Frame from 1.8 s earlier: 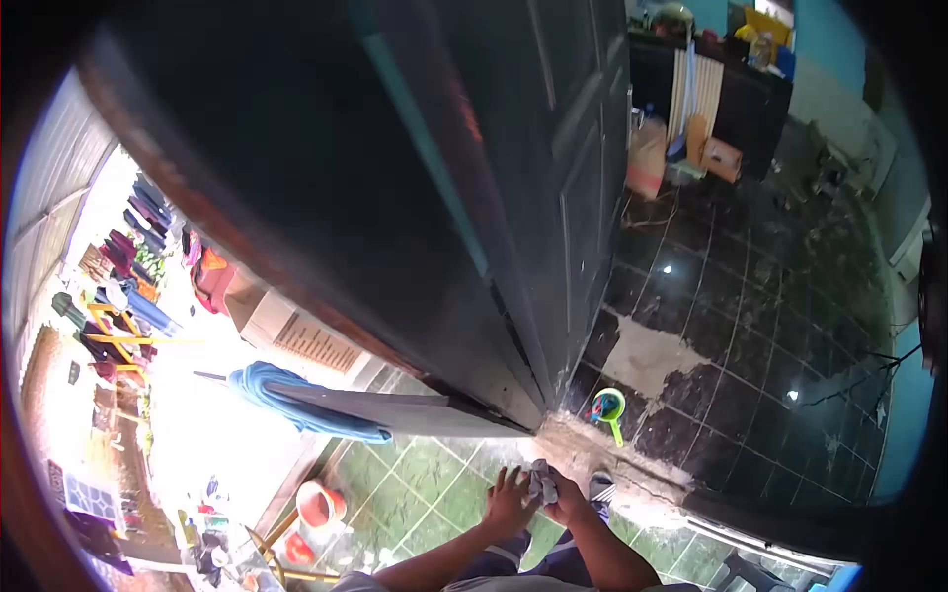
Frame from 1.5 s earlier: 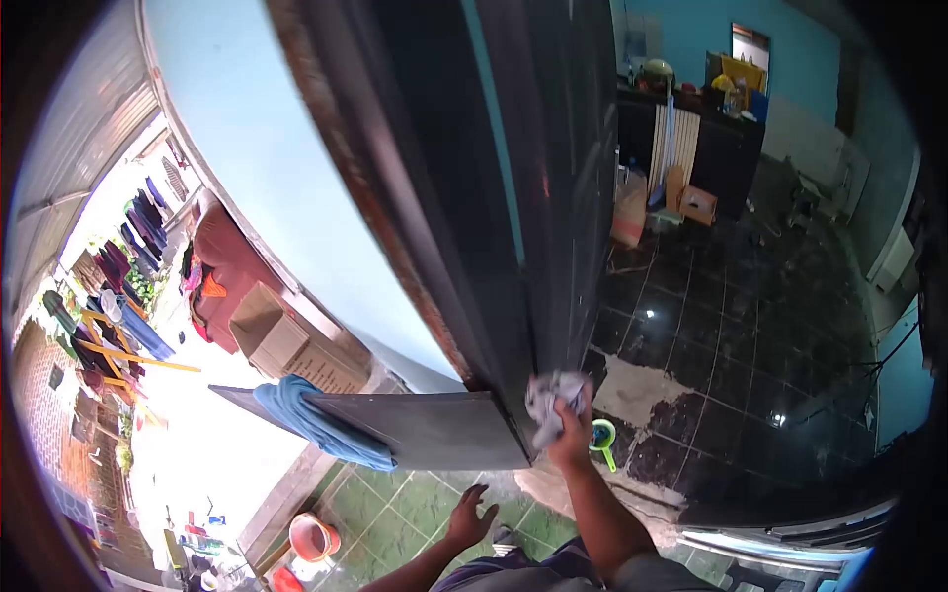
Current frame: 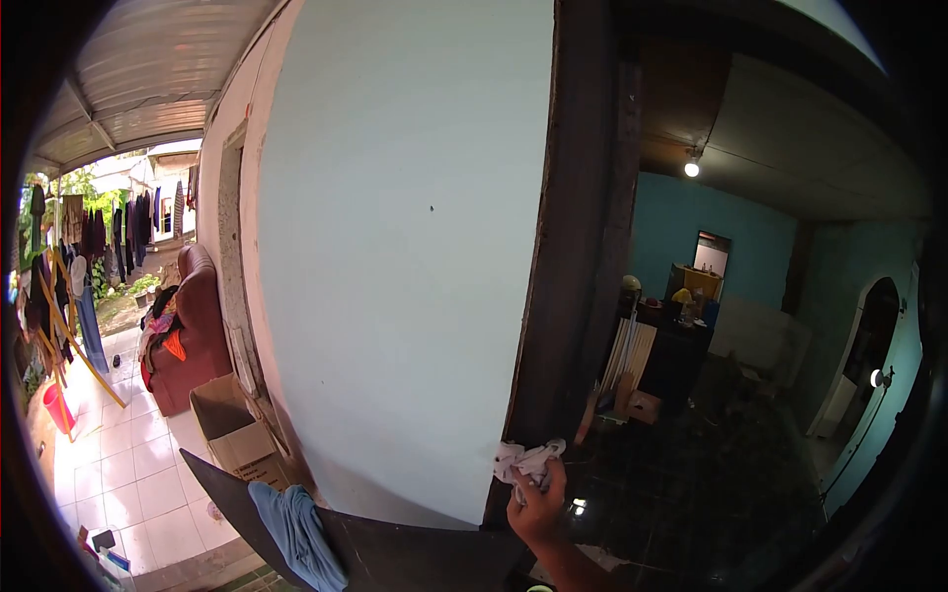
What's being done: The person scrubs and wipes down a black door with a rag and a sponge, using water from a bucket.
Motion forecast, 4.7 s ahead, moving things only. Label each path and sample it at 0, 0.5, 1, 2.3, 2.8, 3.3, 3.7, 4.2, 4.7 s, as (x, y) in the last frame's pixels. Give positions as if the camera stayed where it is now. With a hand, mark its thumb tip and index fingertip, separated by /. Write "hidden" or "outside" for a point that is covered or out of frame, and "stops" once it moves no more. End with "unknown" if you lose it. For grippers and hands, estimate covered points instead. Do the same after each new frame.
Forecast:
light grey rag: (526, 462) (563, 40) (511, 480) (541, 502) (536, 510) (566, 407) (539, 499) (518, 564) (550, 515)
left hand: outside/(391, 586) outside outside/(372, 586) outside outside (439, 533)/(437, 516) (445, 504)/(432, 482) (442, 510)/(437, 509) (429, 513)/(425, 509)
right hand: (523, 481)/(516, 462) (588, 50)/(587, 29) (522, 489)/(518, 473) (530, 509)/(541, 495) (526, 517)/(535, 503) (554, 453)/(567, 421) (535, 519)/(542, 491) (515, 564)/(517, 547) (536, 533)/(539, 519)

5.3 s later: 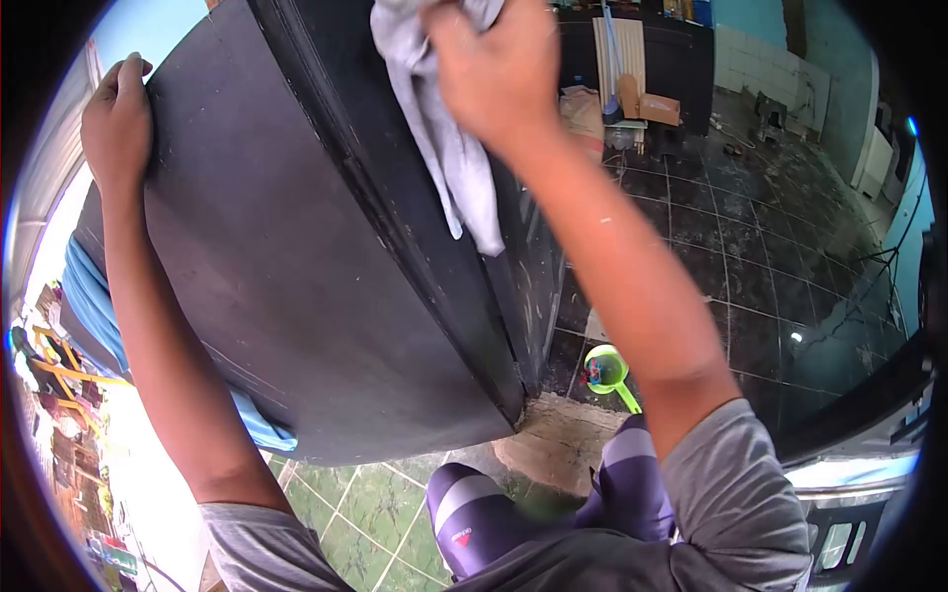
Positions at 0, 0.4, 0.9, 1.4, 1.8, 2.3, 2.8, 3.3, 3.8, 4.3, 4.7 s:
light grey rag: (440, 104) (501, 316) (394, 99) outside (368, 105) (341, 30) (498, 338) (430, 54) (404, 1) (527, 362) (421, 176)
left hand: (133, 62)/(138, 67) (135, 57)/(136, 70) (137, 61)/(141, 63) (133, 62)/(142, 75) (131, 63)/(142, 77) (131, 64)/(140, 86) (128, 67)/(139, 81) (130, 69)/(139, 79) (130, 65)/(131, 67) (133, 65)/(131, 63) (128, 66)/(119, 67)
right hand: (444, 33)/outside (493, 340)/(496, 317) (395, 182)/(379, 138) outside (375, 153)/(362, 77) (312, 74)/outside (507, 334)/(486, 299) (447, 114)/(406, 70) (429, 53)/(380, 17) (533, 377)/(519, 358) (444, 226)/(426, 179)

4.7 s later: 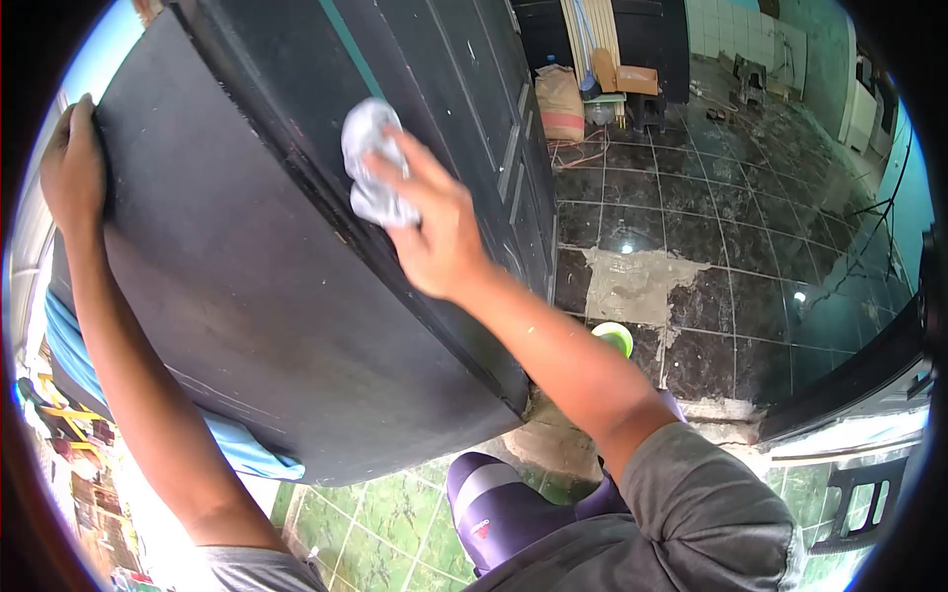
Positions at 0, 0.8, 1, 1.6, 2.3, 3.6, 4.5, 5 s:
light grey rag: (376, 163) (512, 342) (524, 386) (526, 376) (531, 375) outside (566, 392) (537, 420)
right hand: (409, 213)/(381, 164) (490, 363)/(499, 337) (516, 392)/(521, 379) (514, 387)/(516, 377) (522, 379)/(521, 371) outside (569, 375)/(564, 362) unknown

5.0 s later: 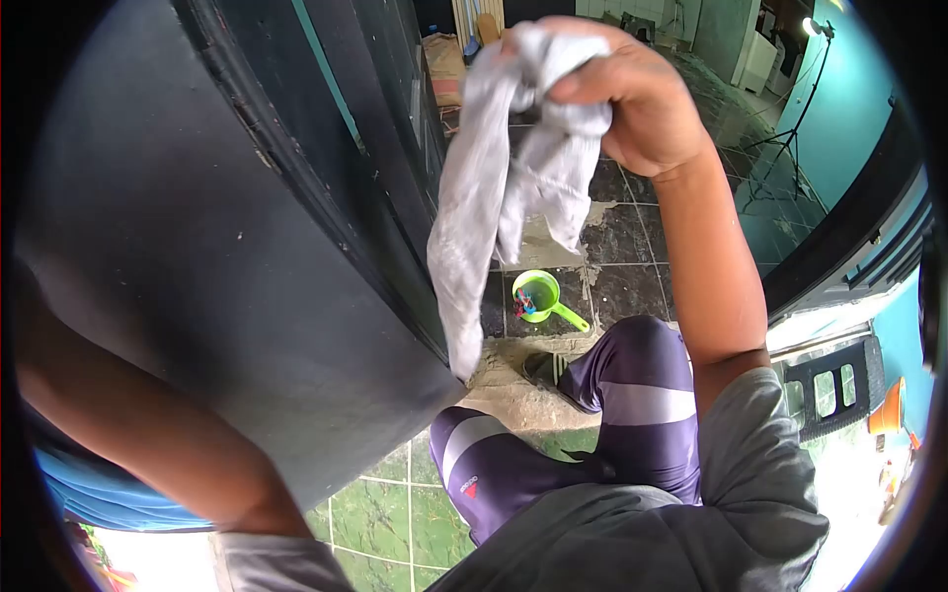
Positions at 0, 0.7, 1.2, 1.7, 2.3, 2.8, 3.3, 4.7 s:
light grey rag: (498, 381) (468, 427) (455, 459) (434, 470) (452, 458) (449, 458) (450, 465) (453, 455)
blue and red patterned cloth: (524, 303) (527, 300) (534, 308) (538, 306) (545, 303) (540, 310) (537, 303) (544, 303)

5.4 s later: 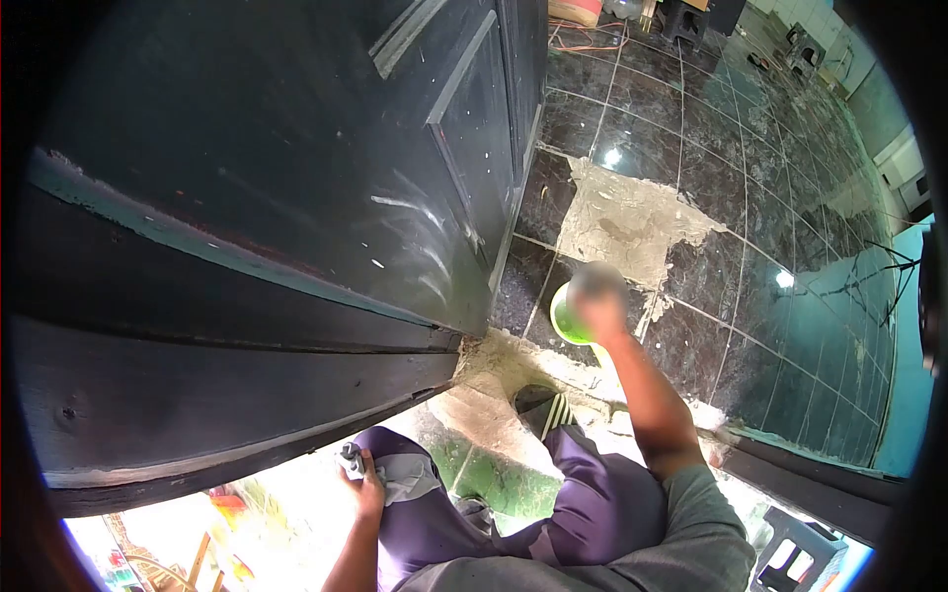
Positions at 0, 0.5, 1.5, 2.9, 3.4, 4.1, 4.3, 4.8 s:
light grey rag: (390, 472) (391, 469) (376, 455) (351, 444) (376, 454) (381, 459) (352, 451) (356, 451)
blue and red patterned cloth: (594, 300) (600, 291) (592, 316) (477, 232) (442, 213) (457, 282) (260, 146) (418, 147)
left hand: (362, 453)/(357, 451) (367, 450)/(362, 451) (370, 448)/(356, 439) (357, 432)/(358, 432) (365, 440)/(363, 439) stops
right hand: (572, 296)/(574, 298) (580, 292)/(585, 297) (589, 332)/(598, 303) (468, 255)/(469, 228) (459, 267)/(464, 233) (474, 312)/(485, 293) (246, 310)/(238, 183) (370, 188)/(436, 144)

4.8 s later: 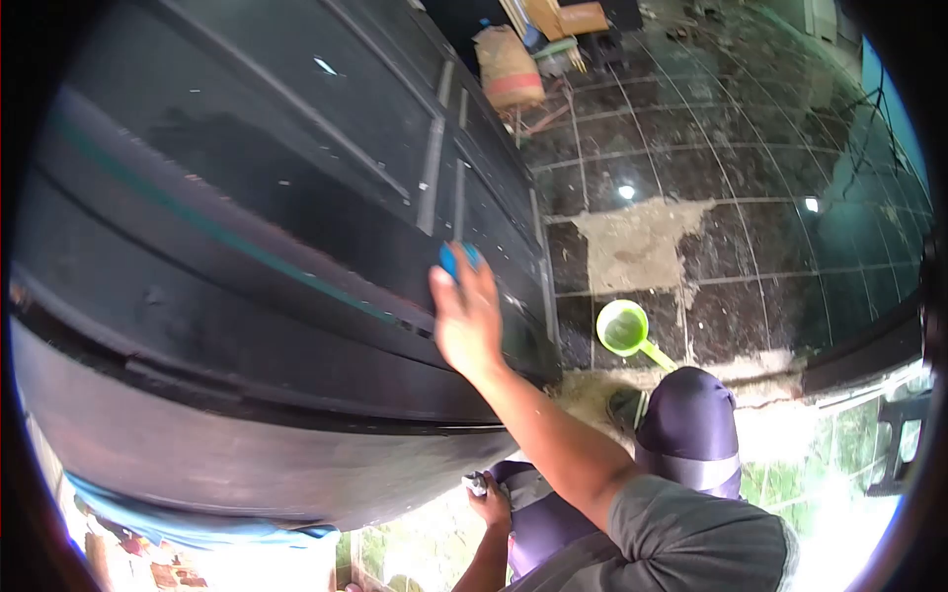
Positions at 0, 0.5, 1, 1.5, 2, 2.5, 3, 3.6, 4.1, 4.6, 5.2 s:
light grey rag: (480, 484) (474, 487) (471, 492) (500, 509) (510, 503) (505, 496) (505, 508) (507, 511) (505, 501) (568, 391) (575, 422)
blue and red patterned cloth: (458, 259) (490, 236) (588, 327) (588, 327) (581, 305) (592, 282) (615, 325) stops
left hand: (485, 474)/(484, 477) (481, 477)/(476, 482) (472, 482)/(472, 483) (480, 503)/(470, 501) (497, 500)/(475, 495) (482, 484)/(484, 490) (478, 498)/(476, 501) (486, 507)/(473, 500) (487, 492)/(478, 492) (581, 385)/(579, 387) (584, 412)/(587, 419)
right hand: (441, 275)/(459, 253) (463, 267)/(464, 241) (397, 143)/(404, 137) (612, 308)/(594, 293) (605, 285)/(594, 283) (613, 256)/(605, 255) (623, 338)/(618, 334) (614, 318)/(622, 323) (612, 338)/(619, 338) (619, 312)/(617, 315) (612, 326)/(610, 318)

